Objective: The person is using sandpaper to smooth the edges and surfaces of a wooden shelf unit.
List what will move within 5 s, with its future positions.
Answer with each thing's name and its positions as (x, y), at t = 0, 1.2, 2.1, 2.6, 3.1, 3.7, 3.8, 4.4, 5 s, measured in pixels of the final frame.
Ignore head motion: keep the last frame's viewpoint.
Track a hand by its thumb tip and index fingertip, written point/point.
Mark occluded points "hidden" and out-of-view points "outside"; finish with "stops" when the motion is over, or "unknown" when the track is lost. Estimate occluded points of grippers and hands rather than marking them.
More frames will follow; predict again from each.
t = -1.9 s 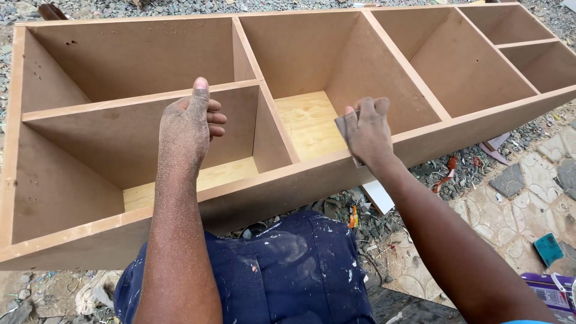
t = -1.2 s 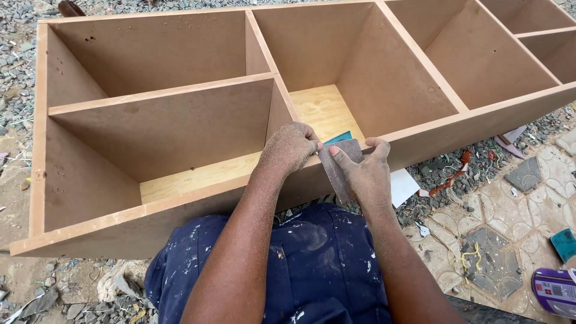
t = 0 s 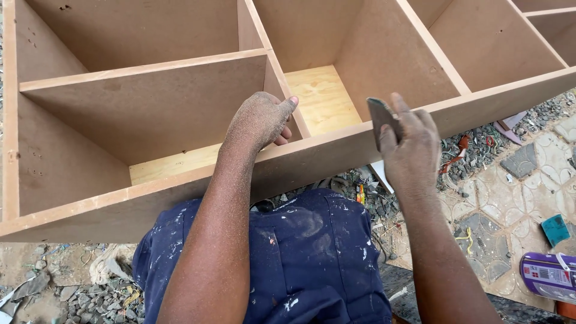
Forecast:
grey sandpaper with teal backing: (383, 122) (309, 158) (383, 146) (303, 167) (272, 160) (355, 128) (380, 122) (339, 136) (309, 147)
left hand: (295, 99)/(290, 117) (278, 84)/(272, 112) (277, 71)/(263, 104) (271, 69)/(261, 104) (245, 61)/(245, 96) (258, 88)/(252, 118) (257, 84)/(251, 117) (271, 71)/(264, 109) (232, 109)/(226, 141)
right hand: (388, 129)/(387, 106) (306, 176)/(286, 156) (364, 152)/(354, 136) (302, 173)/(288, 164) (282, 173)/(247, 159) (350, 153)/(346, 120) (376, 150)/(389, 105) (323, 161)/(340, 117) (287, 169)/(295, 140)

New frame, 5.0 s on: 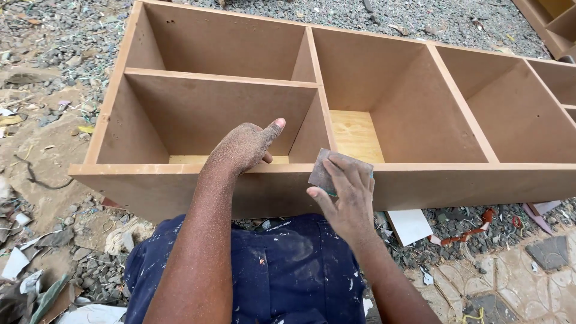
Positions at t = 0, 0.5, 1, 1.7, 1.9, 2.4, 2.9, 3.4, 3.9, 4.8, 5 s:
grey sandpaper with teal backing: (338, 172) (270, 161) (329, 150) (280, 158) (277, 167) (291, 174) (317, 170) (287, 172) (327, 173) (340, 184) (313, 187)
left hand: (284, 123)/(269, 150) (237, 123)/(230, 155) (243, 117)/(237, 156) (240, 142)/(231, 160) (242, 148)/(233, 161) (266, 174)/(251, 173) (241, 134)/(251, 138) (227, 120)/(242, 131) (229, 119)/(245, 134) (255, 156)/(243, 177) (259, 162)/(243, 179)
right hand: (314, 186)/(327, 164) (243, 161)/(249, 136) (319, 140)/(334, 138) (274, 149)/(291, 137) (261, 177)/(282, 153) (304, 188)/(293, 168) (311, 182)/(295, 162) (296, 189)/(271, 166) (332, 186)/(306, 168) (335, 199)/(319, 174) (318, 202)/(302, 182)

